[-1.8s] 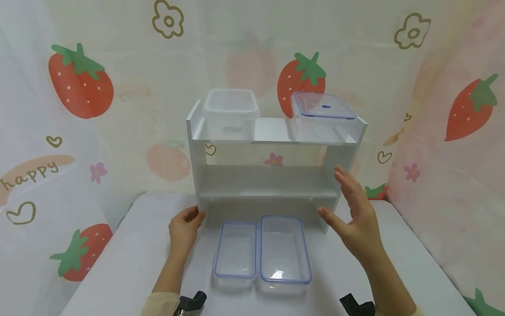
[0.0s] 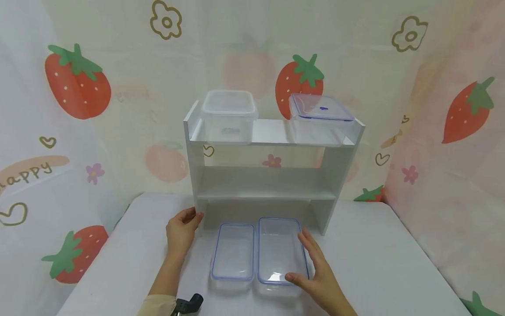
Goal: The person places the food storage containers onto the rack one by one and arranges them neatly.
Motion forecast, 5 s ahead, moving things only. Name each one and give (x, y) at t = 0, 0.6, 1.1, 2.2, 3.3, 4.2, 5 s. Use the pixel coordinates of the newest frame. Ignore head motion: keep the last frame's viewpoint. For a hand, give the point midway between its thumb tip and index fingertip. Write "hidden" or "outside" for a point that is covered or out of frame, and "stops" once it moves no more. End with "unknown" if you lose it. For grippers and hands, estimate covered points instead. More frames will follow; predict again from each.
large clear container with blue-rimmed lid: (282, 255) (282, 255) (281, 255) (282, 255) (284, 251) (289, 247) (280, 249)
right hand: (286, 247) (283, 256) (281, 260) (282, 262) (286, 258) (293, 256) (287, 262)

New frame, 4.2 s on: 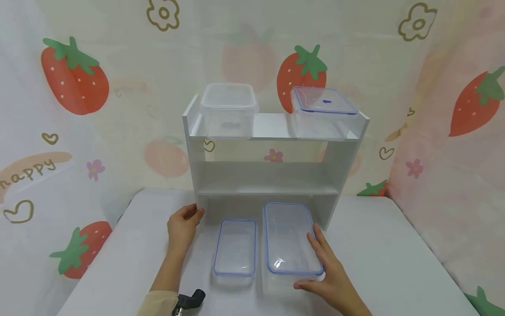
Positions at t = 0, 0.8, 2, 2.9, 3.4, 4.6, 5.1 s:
large clear container with blue-rimmed lid: (291, 244) (282, 246) (265, 230) (254, 204) (247, 194) (233, 175) (230, 169)
right hand: (295, 252) (289, 258) (274, 242) (262, 215) (255, 204) (239, 182) (236, 175)

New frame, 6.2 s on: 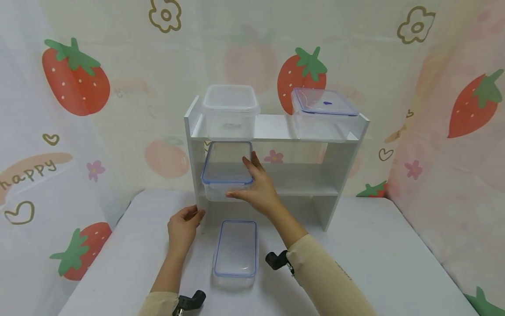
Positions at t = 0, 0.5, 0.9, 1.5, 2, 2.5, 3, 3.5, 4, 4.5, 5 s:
right hand: (234, 174) (233, 173) (232, 173) (233, 173) (237, 177) (242, 186) (244, 202) (242, 221) (240, 233) (242, 239) (242, 245)

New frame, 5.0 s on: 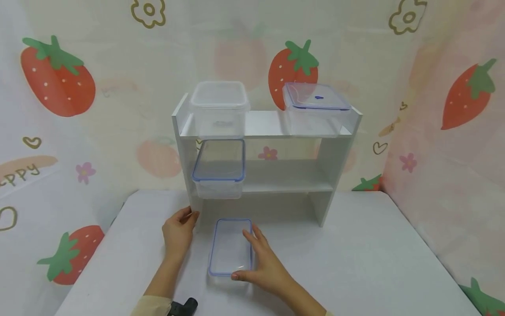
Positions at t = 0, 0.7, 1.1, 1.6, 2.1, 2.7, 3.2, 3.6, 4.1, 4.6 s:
small clear container with blue-rimmed lid: (231, 251) (231, 251) (231, 252) (230, 254) (226, 254) (239, 239) (253, 230) (268, 223) (288, 205) (298, 189)
right hand: (236, 245) (235, 254) (236, 253) (236, 255) (233, 254) (245, 242) (262, 236) (276, 230) (293, 213) (302, 196)

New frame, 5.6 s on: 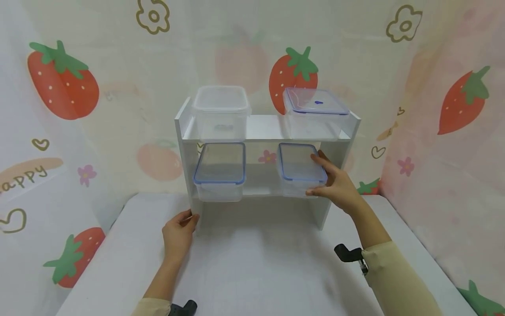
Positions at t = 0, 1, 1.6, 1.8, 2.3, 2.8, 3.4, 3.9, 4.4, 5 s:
right hand: (303, 173) (301, 170) (302, 171) (303, 171) (304, 172) (304, 172) (306, 174) (308, 177) (312, 182) (316, 191)

